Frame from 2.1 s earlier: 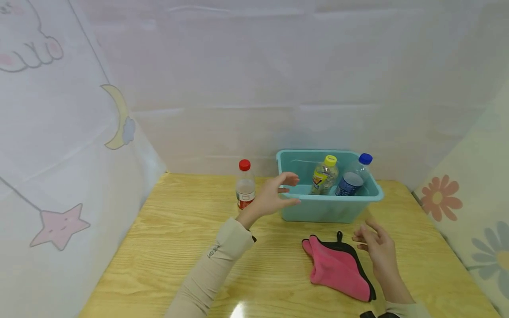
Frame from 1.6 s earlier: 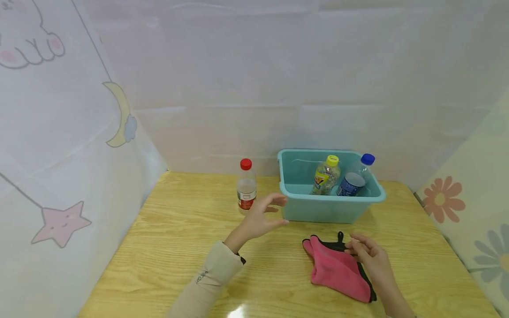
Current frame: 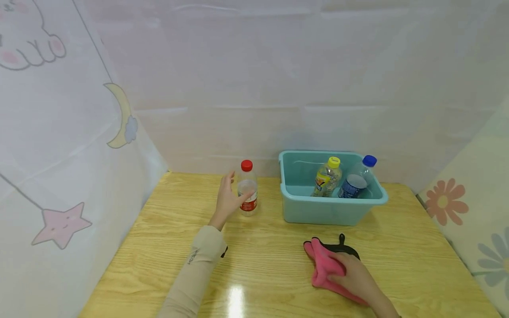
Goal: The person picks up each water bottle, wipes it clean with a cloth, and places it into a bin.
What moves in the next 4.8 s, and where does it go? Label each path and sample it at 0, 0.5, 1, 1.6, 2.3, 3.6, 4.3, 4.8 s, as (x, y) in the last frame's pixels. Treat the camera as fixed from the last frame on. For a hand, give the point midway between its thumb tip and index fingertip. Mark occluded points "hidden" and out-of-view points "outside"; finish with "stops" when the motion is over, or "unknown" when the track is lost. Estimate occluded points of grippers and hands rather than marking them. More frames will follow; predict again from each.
clear bottle with red cap: (247, 188) (248, 188) (250, 190) (259, 204) (274, 228) (283, 238) stops
pink cloth with black trim: (333, 269) (333, 269) (336, 267) (332, 255) (325, 237) (307, 237) (307, 247) (303, 257)
left hand: (249, 181) (252, 180) (253, 182) (266, 196) (280, 221) (290, 233) stops
right hand: (334, 268) (335, 266) (338, 262) (340, 249) (337, 239) (314, 234) (312, 243) (307, 251)

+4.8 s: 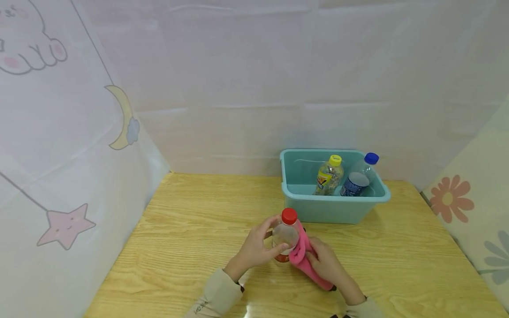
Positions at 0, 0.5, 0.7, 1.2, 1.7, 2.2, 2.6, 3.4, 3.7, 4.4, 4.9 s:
pink cloth with black trim: (305, 256) (304, 263) (305, 262) (312, 255) (316, 244) (315, 233) (311, 233) (310, 241) (309, 246) (308, 262) (308, 263)
right hand: (309, 250) (307, 253) (307, 252) (317, 245) (324, 237) (326, 226) (319, 226) (315, 232) (314, 235) (309, 244) (309, 245)

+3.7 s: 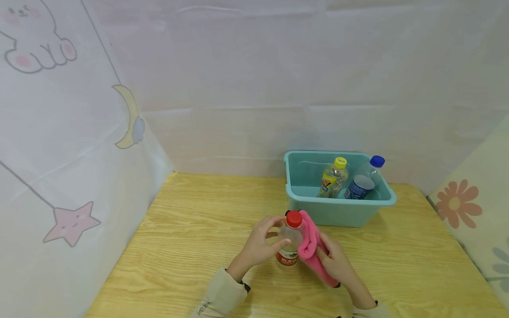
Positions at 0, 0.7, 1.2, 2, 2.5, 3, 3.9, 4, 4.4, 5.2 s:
pink cloth with black trim: (313, 248) (312, 265) (312, 266) (317, 260) (321, 244) (318, 235) (312, 245) (313, 247) (311, 255) (311, 265)
right hand: (318, 237) (313, 246) (313, 248) (323, 246) (329, 234) (324, 227) (316, 236) (315, 238) (313, 243) (311, 248)

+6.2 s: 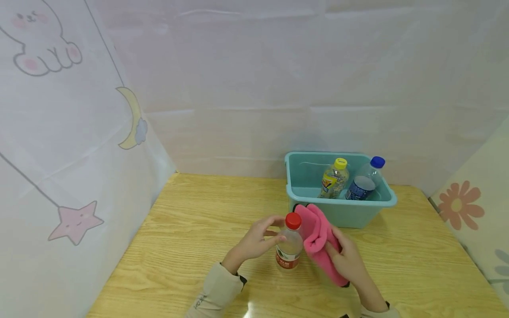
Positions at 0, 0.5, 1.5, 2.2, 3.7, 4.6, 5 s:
pink cloth with black trim: (321, 242) (316, 235) (313, 243) (312, 257) (321, 255) (320, 248) (320, 245)
right hand: (329, 233) (323, 226) (316, 235) (313, 246) (326, 239) (330, 235) (328, 230)

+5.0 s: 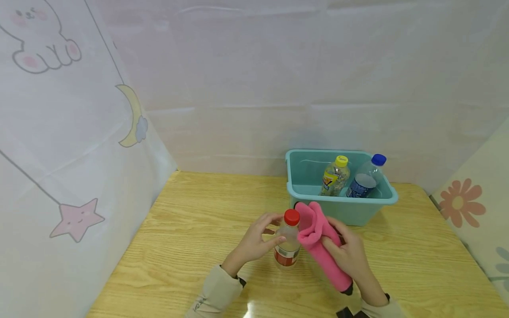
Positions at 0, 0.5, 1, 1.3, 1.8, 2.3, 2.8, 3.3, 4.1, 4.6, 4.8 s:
pink cloth with black trim: (321, 243) (315, 244) (317, 248) (317, 249) (316, 256) (315, 261) (314, 264) (314, 264) (319, 245) (312, 244) (311, 245)
right hand: (328, 228) (318, 228) (317, 230) (316, 232) (314, 237) (310, 241) (312, 246) (315, 247) (321, 231) (313, 230) (313, 231)

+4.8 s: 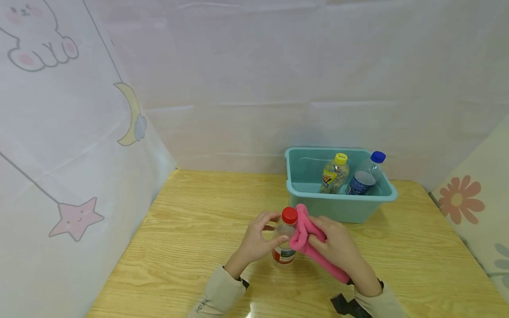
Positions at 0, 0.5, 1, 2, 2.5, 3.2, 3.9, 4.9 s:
pink cloth with black trim: (311, 243) (310, 250) (309, 257) (311, 263) (317, 249) (312, 239) (310, 246) (309, 262)
right hand: (312, 229) (312, 236) (308, 243) (312, 246) (320, 235) (316, 227) (311, 235) (305, 243)

